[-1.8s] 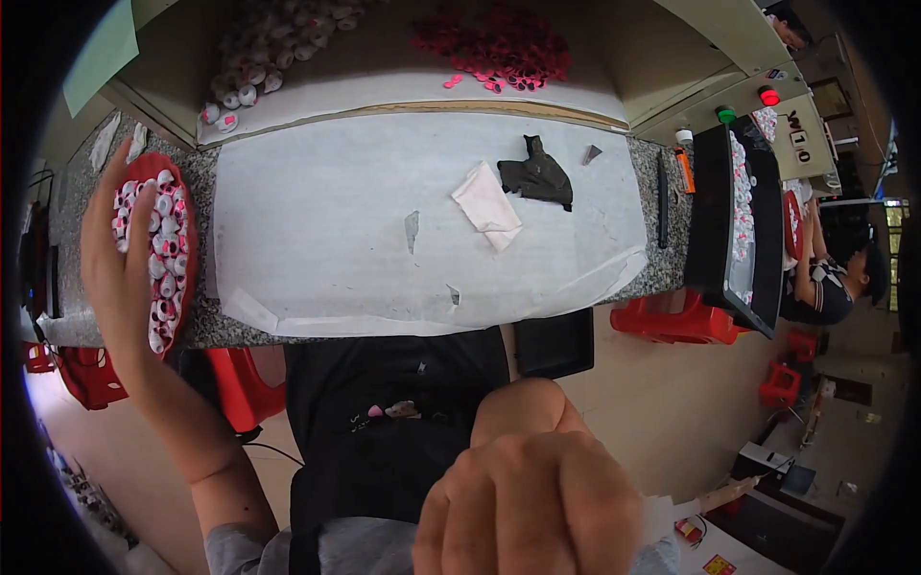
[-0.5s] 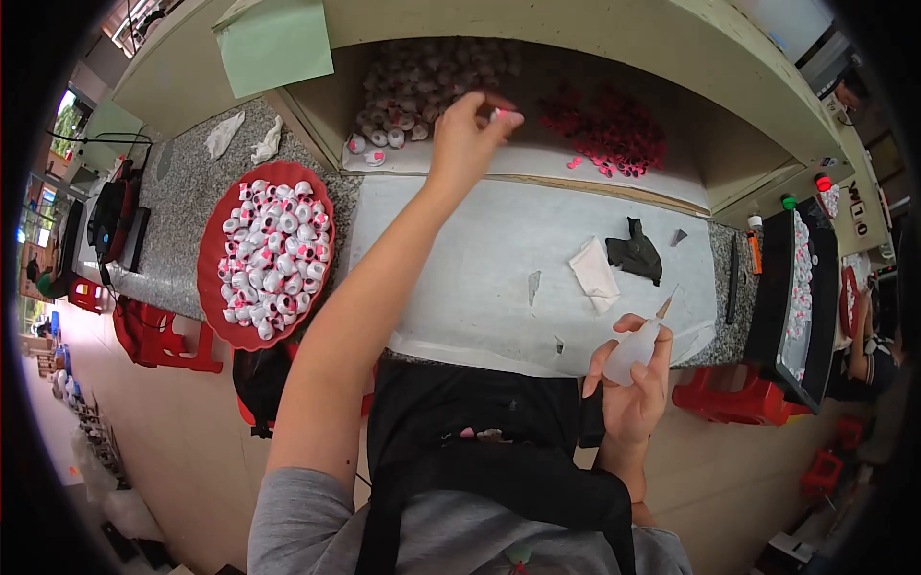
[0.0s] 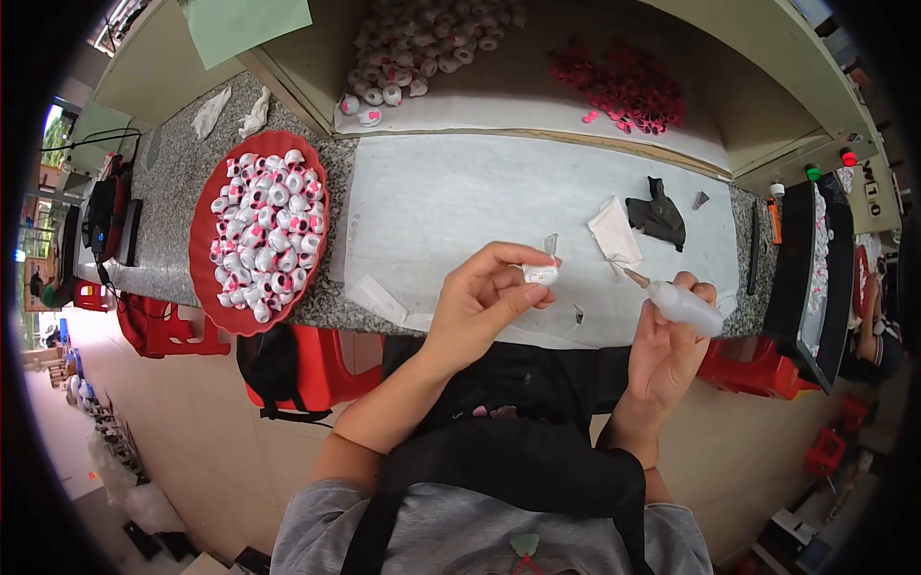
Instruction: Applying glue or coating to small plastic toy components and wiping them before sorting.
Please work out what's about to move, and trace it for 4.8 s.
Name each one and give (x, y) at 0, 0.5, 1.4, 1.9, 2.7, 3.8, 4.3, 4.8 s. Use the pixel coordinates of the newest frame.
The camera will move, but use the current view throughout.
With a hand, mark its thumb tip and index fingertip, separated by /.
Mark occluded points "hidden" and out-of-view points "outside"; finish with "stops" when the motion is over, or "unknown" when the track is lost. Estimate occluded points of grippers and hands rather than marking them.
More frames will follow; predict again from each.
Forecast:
translucent needle-tip glue bottle: (684, 308) (646, 377) (631, 390) (627, 393) (631, 393) (667, 239) (635, 143) (642, 186)
white toy head with pink bow: (540, 273) (538, 301) (533, 306) (541, 310) (538, 307) (457, 249) (461, 249) (493, 257)
left hand: (542, 297)/(550, 269) (538, 324)/(538, 278) (534, 328)/(534, 282) (538, 331)/(543, 286) (539, 330)/(538, 283) (472, 271)/(455, 226) (470, 272)/(464, 229) (497, 281)/(495, 232)
right hand: (677, 317)/(690, 286) (621, 408)/(665, 358) (596, 411)/(655, 382) (588, 417)/(649, 385) (596, 419)/(657, 382) (647, 241)/(673, 222) (625, 144)/(624, 128) (610, 191)/(607, 179)

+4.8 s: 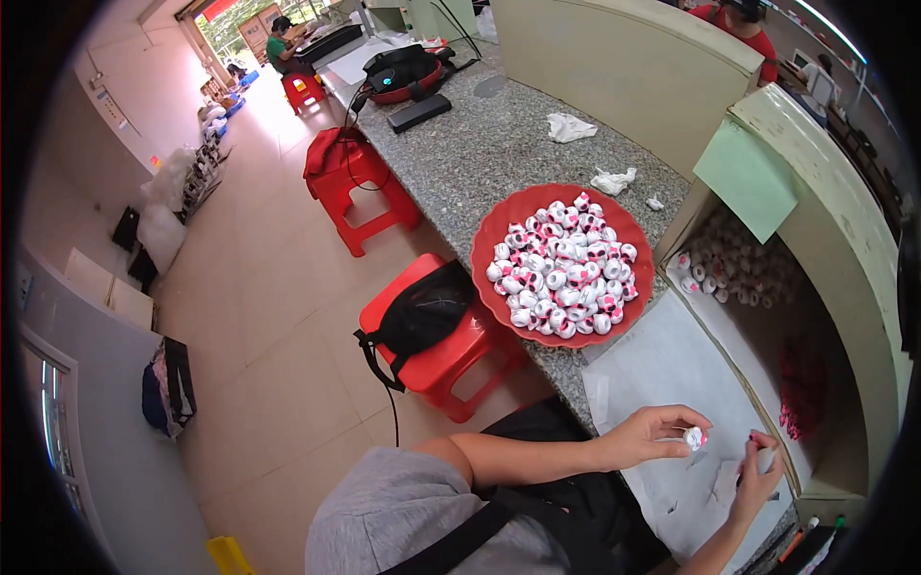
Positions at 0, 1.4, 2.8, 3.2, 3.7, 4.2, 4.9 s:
translucent needle-tip glue bottle: (766, 460) (697, 504) (695, 508) (699, 508) (700, 503) (722, 491) (719, 519)
white toy head with pink bow: (695, 437) (685, 470) (680, 483) (683, 484) (684, 482) (679, 459) (690, 467)
small pink and black toy insert: (751, 437) (678, 481) (674, 490) (678, 490) (679, 489) (679, 468) (692, 475)
left hand: (687, 451)/(707, 425) (679, 475)/(691, 457) (667, 486)/(689, 471) (669, 488)/(690, 474) (668, 488)/(686, 472) (672, 465)/(680, 447) (682, 474)/(697, 458)
right hand: (749, 450)/(754, 441) (677, 490)/(699, 478) (674, 493)/(690, 474) (678, 494)/(694, 475) (682, 492)/(696, 475) (718, 490)/(735, 479) (713, 504)/(725, 493)

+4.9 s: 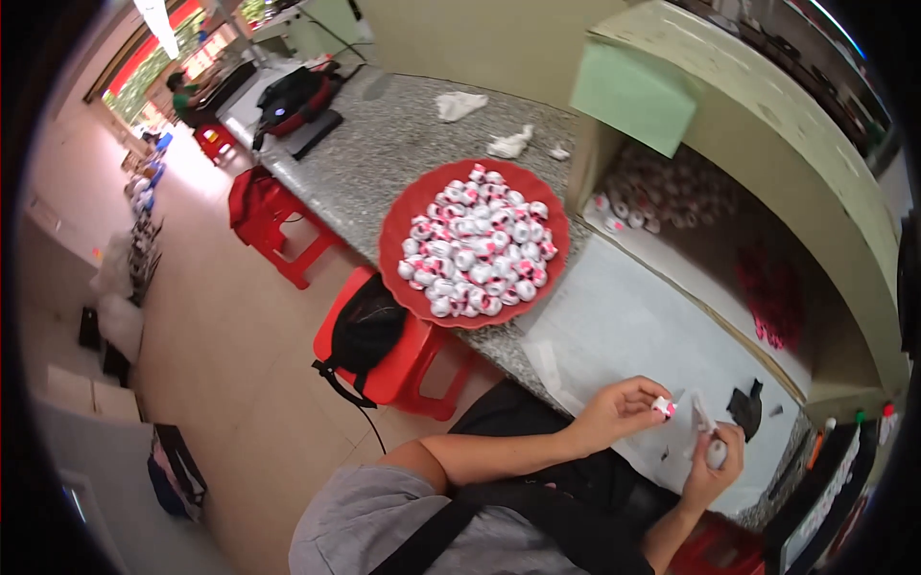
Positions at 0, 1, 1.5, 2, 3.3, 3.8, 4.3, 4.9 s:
translucent needle-tip glue bottle: (715, 451) (684, 442) (682, 449) (704, 443) (703, 442) (721, 432) (719, 492) (706, 491)
white toy head with pink bow: (663, 408) (661, 429) (661, 434) (469, 252) hidden hidden hidden hidden
white toy head with pink bow: hidden hidden hidden hidden hidden (673, 365) (664, 418) (665, 420)
left hand: (657, 418)/(668, 397) (650, 435)/(669, 418) (653, 441)/(673, 426) (476, 266)/(473, 235) (722, 215)/(717, 200) (671, 387)/(682, 366) (655, 435)/(669, 403) (654, 436)/(669, 406)
right hand: (703, 438)/(713, 423) (658, 435)/(667, 421) (661, 439)/(667, 425) (692, 433)/(703, 413) (706, 442)/(717, 412) (720, 440)/(738, 408) (706, 501)/(734, 486) (689, 500)/(723, 490)

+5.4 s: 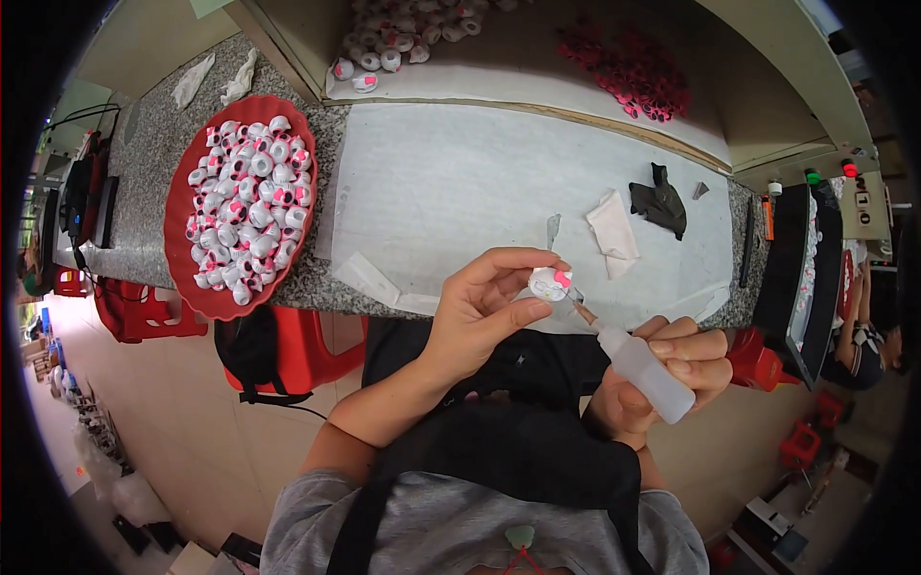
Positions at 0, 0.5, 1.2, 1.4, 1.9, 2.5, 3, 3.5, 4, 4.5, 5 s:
translucent needle-tip glue bottle: (648, 374) (644, 375) (642, 372) (640, 374) (641, 372) (634, 370) (650, 188) (637, 76) (658, 130) (610, 281) (596, 290)
white toy head with pink bow: (550, 282) (555, 284) (546, 280) (549, 282) (551, 287) (548, 283) (467, 218) (489, 220) (488, 223) (535, 258) (532, 275)
small pink and black toy insert: hidden hidden hidden hidden hidden hidden hidden hidden (600, 122) (542, 279) (533, 286)
left hand: (544, 308)/(549, 259) (549, 310)/(553, 261) (543, 308)/(544, 258) (546, 309)/(551, 259) (551, 313)/(559, 269) (546, 310)/(559, 270) (478, 245)/(461, 195) (498, 245)/(494, 198) (495, 251)/(489, 199) (523, 280)/(531, 241) (530, 302)/(530, 261)
right hand: (618, 404)/(677, 366) (617, 403)/(673, 369) (608, 395)/(667, 369) (611, 398)/(665, 365) (612, 396)/(671, 365) (595, 392)/(659, 361) (633, 202)/(645, 174) (623, 81)/(621, 62) (616, 124)/(621, 125) (559, 284)/(568, 272) (547, 289)/(567, 275)

